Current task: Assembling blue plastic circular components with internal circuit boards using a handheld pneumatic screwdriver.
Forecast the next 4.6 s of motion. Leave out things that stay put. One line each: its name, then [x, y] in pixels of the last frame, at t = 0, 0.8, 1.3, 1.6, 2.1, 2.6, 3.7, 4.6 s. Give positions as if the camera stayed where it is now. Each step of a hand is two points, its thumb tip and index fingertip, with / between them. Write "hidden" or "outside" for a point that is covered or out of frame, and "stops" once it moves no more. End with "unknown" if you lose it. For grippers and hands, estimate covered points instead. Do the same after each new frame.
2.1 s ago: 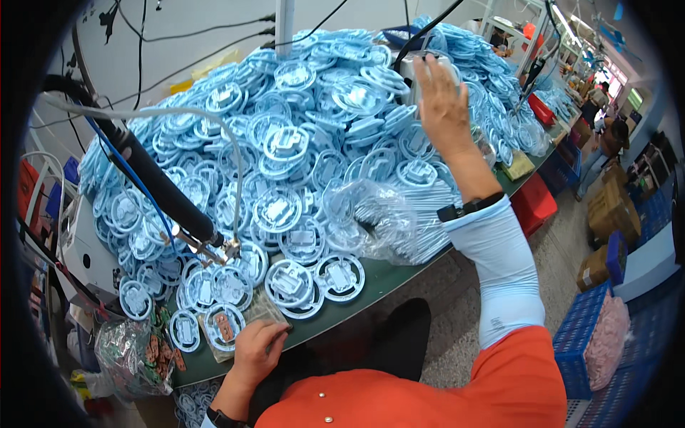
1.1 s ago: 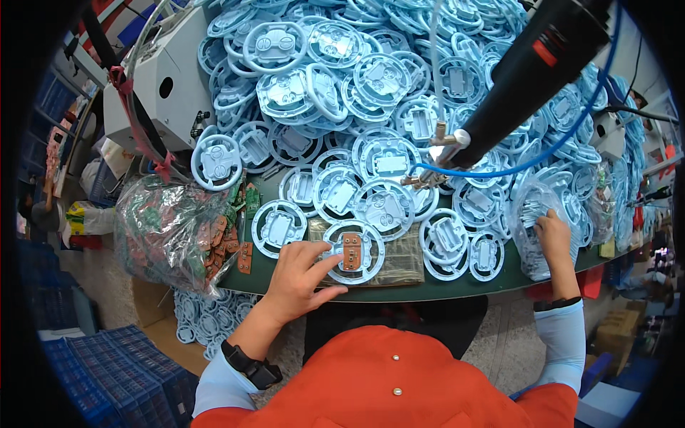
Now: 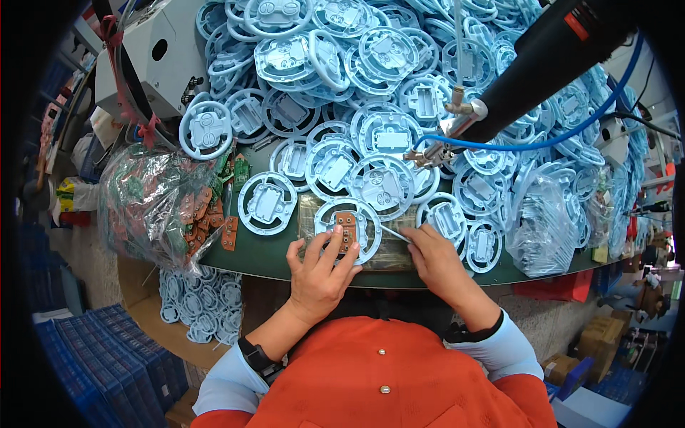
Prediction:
thin light blue plastic stick: [396, 233] [388, 241] [386, 243] [382, 242] [386, 242] [386, 241] [413, 240] [408, 239]
black pneumatic screwdriver: [541, 66] [541, 66] [541, 66] [541, 66] [541, 66] [541, 66] [563, 96] [510, 113]
right hand: [416, 246]/[405, 230] [401, 248]/[403, 241] [397, 247]/[398, 241] [393, 250]/[394, 244] [395, 244]/[396, 238] [393, 245]/[394, 237] [505, 113]/[507, 19] [371, 181]/[406, 90]

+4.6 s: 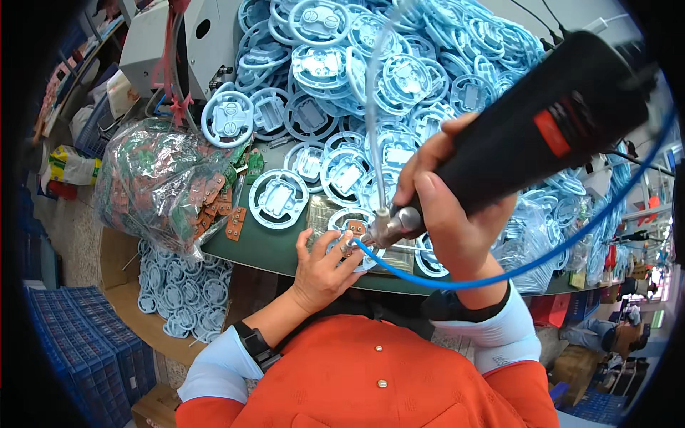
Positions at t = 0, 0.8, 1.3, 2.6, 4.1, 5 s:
black pneumatic screwdriver: [512, 144] [518, 122] [498, 122] [532, 184] [547, 215] [539, 111]
left hand: [359, 273]/[361, 255] [346, 285]/[350, 263] [348, 285]/[351, 262] [348, 266]/[354, 247] [359, 268]/[355, 249] [341, 247]/[332, 221]
right hand: [415, 179]/[451, 117] [441, 139]/[461, 79] [413, 148]/[441, 89] [435, 210]/[469, 129] [456, 228]/[501, 168] [502, 194]/[509, 187]

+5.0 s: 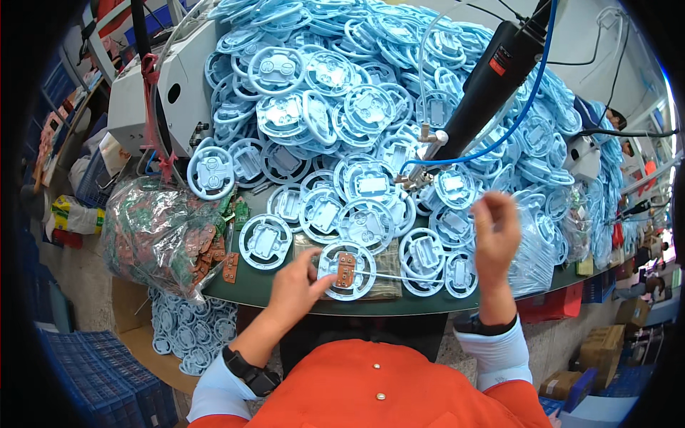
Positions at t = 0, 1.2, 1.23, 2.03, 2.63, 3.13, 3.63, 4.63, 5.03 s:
blue wheel housing with circuit board: [347, 271] [341, 279] [343, 279] [348, 282] stops
thin light blue plastic stick: [398, 278] [388, 291] [389, 291] hidden hidden hidden hidden hidden hidden
blue wheel cover half: [366, 226] [384, 240] [379, 237] [345, 280] stops
left hand: [331, 279]/[320, 255] [320, 283]/[322, 259] [321, 281]/[323, 259] [324, 278]/[334, 265] stops
right hand: [475, 207]/[482, 198] [391, 258]/[397, 239] [390, 266]/[394, 249] [357, 313]/[346, 255] [351, 311]/[349, 254] [351, 312]/[351, 255] stops

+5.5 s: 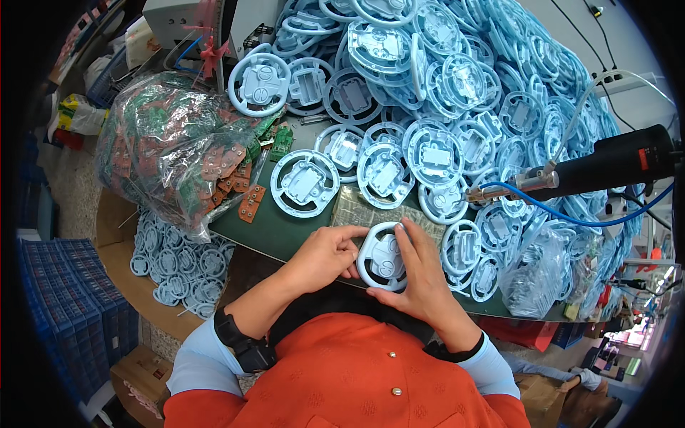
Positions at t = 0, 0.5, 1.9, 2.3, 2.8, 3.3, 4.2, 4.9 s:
blue wheel housing with circuit board: [385, 258] [385, 257] [395, 247] stops
thin light blue plastic stick: hidden hidden [449, 250] [444, 251] [443, 253] [433, 249] [428, 248] hidden
black pneumatic screwdriver: [610, 166] [610, 166] [621, 175] [588, 157] [597, 155] [611, 182] [606, 190] [646, 241]
left hand: [354, 253]/[369, 234] [359, 250]/[370, 232] [377, 283]/[389, 234] [373, 280]/[389, 233] [377, 279]/[387, 233] [391, 278]/[397, 234] [375, 275]/[390, 215] [379, 273]/[404, 216]
right hand: [377, 290]/[401, 229] [374, 288]/[396, 228] [594, 153]/[607, 107] [541, 143]/[559, 101] [543, 144]/[566, 98] [560, 175]/[580, 140] [531, 186]/[563, 127] [615, 224]/[627, 164]

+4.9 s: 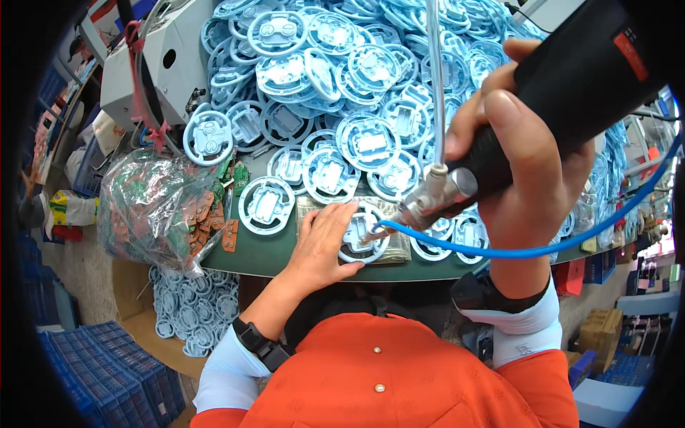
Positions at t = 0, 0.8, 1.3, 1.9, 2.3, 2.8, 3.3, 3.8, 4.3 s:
blue wheel housing with circuit board: [359, 232] [357, 231] [354, 232] [351, 228] [345, 230] [343, 230] [346, 232] [307, 231] [260, 289]
thin light blue plastic stick: hidden hidden hidden hidden [406, 224] [412, 252] [391, 215] [375, 295] [322, 322]
black pneumatic screwdriver: [557, 102] [497, 109] [513, 136] [512, 123] [537, 103] [519, 120] [543, 82] [490, 53] [490, 53]
blue wheel cover half: [359, 234] [357, 233] [354, 234] [351, 230] [344, 232] [343, 232] [346, 235] [303, 233] [257, 292]
left hand: [358, 265]/[356, 205] [365, 264]/[370, 217] [363, 262]/[354, 215] [359, 258]/[355, 213] [372, 258]/[380, 223] [372, 258]/[381, 235] [360, 261]/[359, 219] [304, 257]/[293, 221] [257, 313]/[242, 283]
right hand: [483, 104]/[486, 45] [424, 149]/[442, 95] [402, 177]/[428, 104] [422, 168]/[444, 101] [481, 104]/[493, 63] [442, 137]/[458, 98] [489, 84]/[507, 54] [513, 127]/[537, 110] [297, 272]/[311, 257]

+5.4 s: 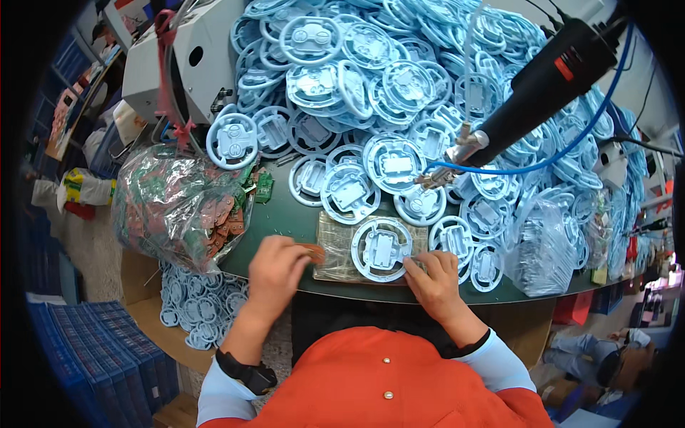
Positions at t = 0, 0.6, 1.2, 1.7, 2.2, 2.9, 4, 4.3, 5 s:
small brown circuit board: [311, 254] [333, 256] [351, 253] [368, 249] [375, 248] [373, 245] [379, 246] [375, 247] [373, 252]
left hand: [304, 258]/[302, 252] [325, 261]/[328, 252] [340, 258]/[344, 248] [359, 255]/[364, 246] [363, 251]/[371, 242] [355, 268]/[368, 241] [379, 280]/[375, 239] [378, 279]/[371, 241] [378, 284]/[370, 249]
right hand: [411, 275]/[408, 260] [403, 273]/[398, 256] [392, 282]/[386, 267] [401, 276]/[395, 262] [390, 282]/[385, 269] [418, 275]/[418, 262] [530, 235]/[529, 230] [438, 251]/[429, 238] [415, 259]/[407, 251]

